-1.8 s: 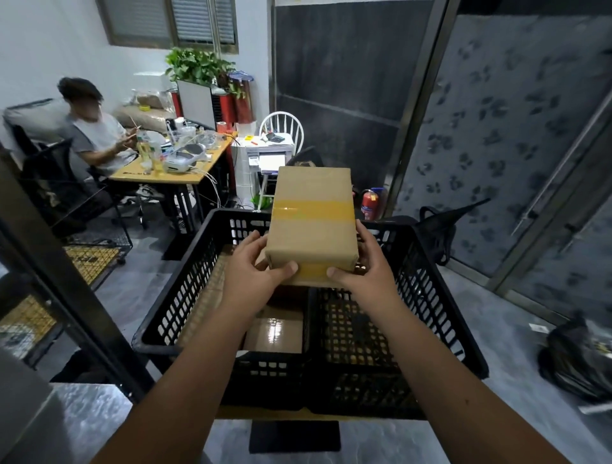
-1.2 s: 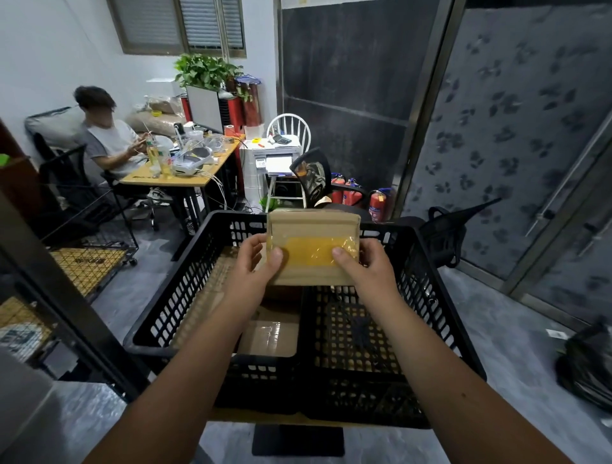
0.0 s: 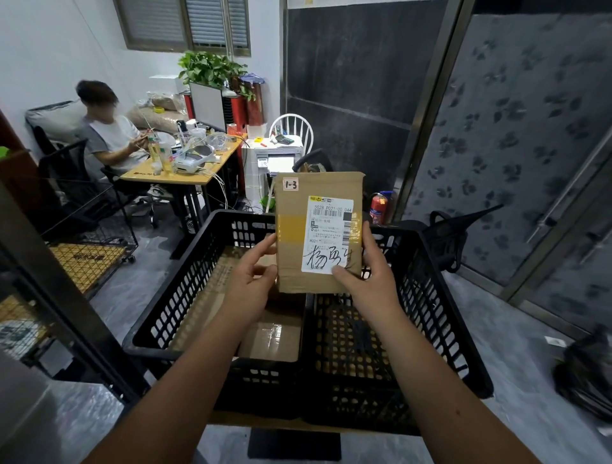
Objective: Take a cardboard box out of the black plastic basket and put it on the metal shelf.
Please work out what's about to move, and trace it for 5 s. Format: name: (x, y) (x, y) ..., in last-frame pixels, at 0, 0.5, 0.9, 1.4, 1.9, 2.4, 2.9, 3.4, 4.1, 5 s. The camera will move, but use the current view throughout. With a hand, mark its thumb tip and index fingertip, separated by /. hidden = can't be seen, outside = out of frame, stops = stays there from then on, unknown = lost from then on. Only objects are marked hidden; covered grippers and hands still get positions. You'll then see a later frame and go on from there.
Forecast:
cardboard box with yellow tape: (319, 232) (311, 242) (305, 243) (282, 228) (262, 257) outside hidden hidden hidden hidden
left hand: (274, 269)/(276, 236) (272, 270)/(253, 238) (265, 270)/(244, 233) (242, 261)/(212, 227) (223, 316)/(151, 279) outside unknown
right hand: (333, 268)/(366, 221) (332, 280)/(346, 226) (320, 291)/(334, 234) (302, 276)/(307, 217) (283, 291)/(268, 229) (237, 456)/(190, 378) unknown

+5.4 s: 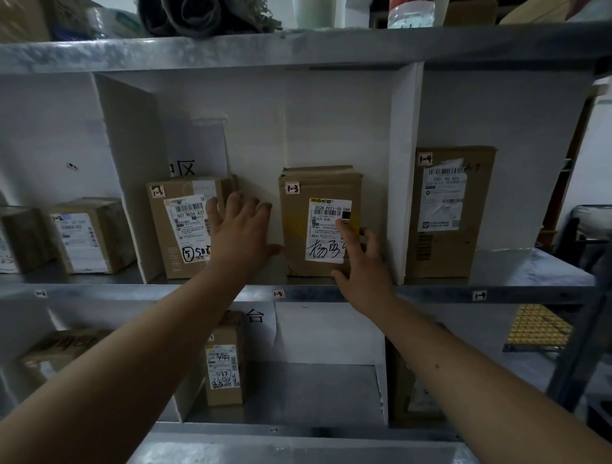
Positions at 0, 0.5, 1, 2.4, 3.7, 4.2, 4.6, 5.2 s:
left hand: (282, 246)/(264, 206) (268, 262)/(259, 230) (310, 339)/(302, 297) outside outside outside outside outside
right hand: (333, 274)/(340, 221) (329, 289)/(339, 241) (348, 344)/(365, 293) outside outside outside outside outside

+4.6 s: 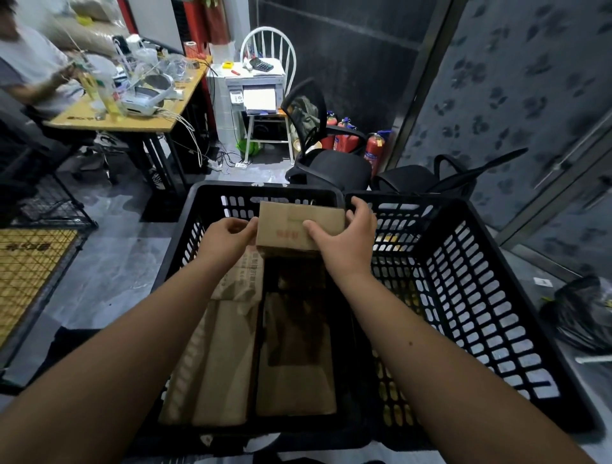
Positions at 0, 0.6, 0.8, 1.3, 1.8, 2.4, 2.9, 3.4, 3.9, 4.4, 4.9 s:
cardboard box with red print and label marked 3324: (300, 230) (324, 216) (344, 211) (407, 257) (482, 253) (483, 255) (482, 260) (417, 315) outside hidden hidden
left hand: (257, 216)/(251, 228) (259, 200)/(264, 235) (272, 190)/(280, 227) (336, 244)/(338, 262) (450, 300)/(414, 262) (447, 299)/(403, 269) (418, 300)/(400, 283) (342, 382)/(293, 364) unknown
right hand: (305, 222)/(348, 199) (329, 249)/(361, 176) (349, 245)/(377, 171) (424, 263)/(426, 230) (467, 293)/(484, 228) (488, 302)/(521, 230) (484, 310)/(502, 234) (425, 362)/(429, 280) outside unknown

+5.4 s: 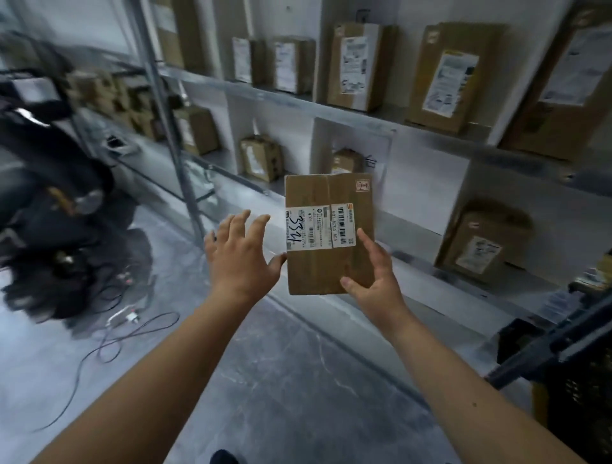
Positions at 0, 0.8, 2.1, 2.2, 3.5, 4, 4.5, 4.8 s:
cardboard box with red print and label marked 3324: (329, 233) (148, 179) (177, 128) (180, 128) (205, 137) (219, 140) (228, 142) (232, 140)
left hand: (287, 253)/(263, 214) (119, 204)/(91, 178) (158, 140)/(147, 130) (163, 138)/(152, 129) (195, 145)/(201, 139) (205, 146)/(210, 139) (211, 145)/(217, 141) (213, 144)/(220, 141)
right hand: (342, 276)/(357, 228) (173, 214)/(171, 173) (183, 151)/(190, 126) (184, 150)/(193, 126) (200, 160)/(207, 130) (214, 162)/(215, 133) (223, 164)/(227, 139) (227, 163)/(230, 137)

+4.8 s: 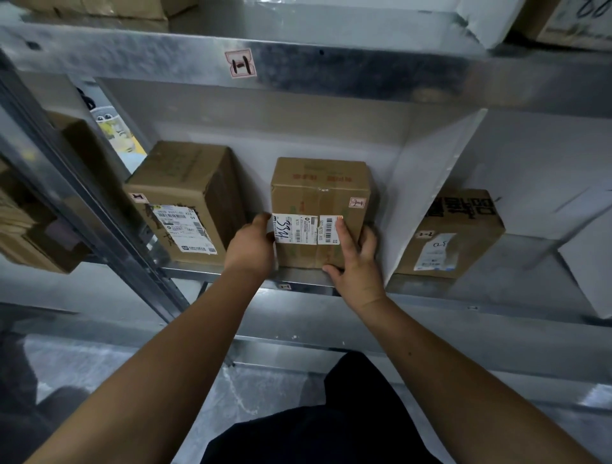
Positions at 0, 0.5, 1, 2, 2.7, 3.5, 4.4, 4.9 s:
left hand: (265, 236)/(269, 219) (266, 244)/(272, 218) (297, 320)/(281, 286) outside outside outside outside outside
right hand: (325, 270)/(338, 217) (329, 273)/(343, 221) (338, 338)/(347, 294) outside unknown

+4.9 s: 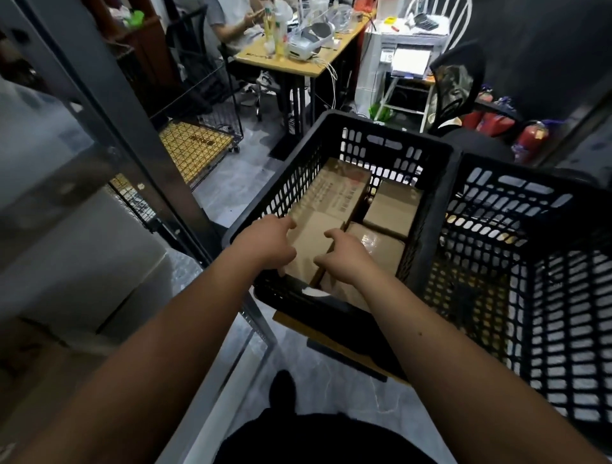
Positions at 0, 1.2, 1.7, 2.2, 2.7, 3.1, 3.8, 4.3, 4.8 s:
cardboard box with orange-edged white label: (311, 246) (331, 216) (364, 206) (357, 196) (361, 180) (360, 174) (373, 156) (381, 151) (402, 154)
left hand: (289, 250)/(293, 223) (326, 199)/(312, 172) (336, 167)/(338, 178) (314, 155)/(334, 180) (324, 185)/(324, 188) (323, 204)/(327, 173) (327, 180)/(335, 161) (335, 167)/(327, 139) (347, 175)/(325, 139)
right hand: (314, 260)/(327, 230) (339, 234)/(373, 188) (383, 196)/(396, 188) (414, 169)/(392, 193) (388, 206)/(390, 211) (384, 218)/(401, 181) (377, 202)/(404, 154) (385, 204)/(419, 150) (409, 211)/(445, 147)

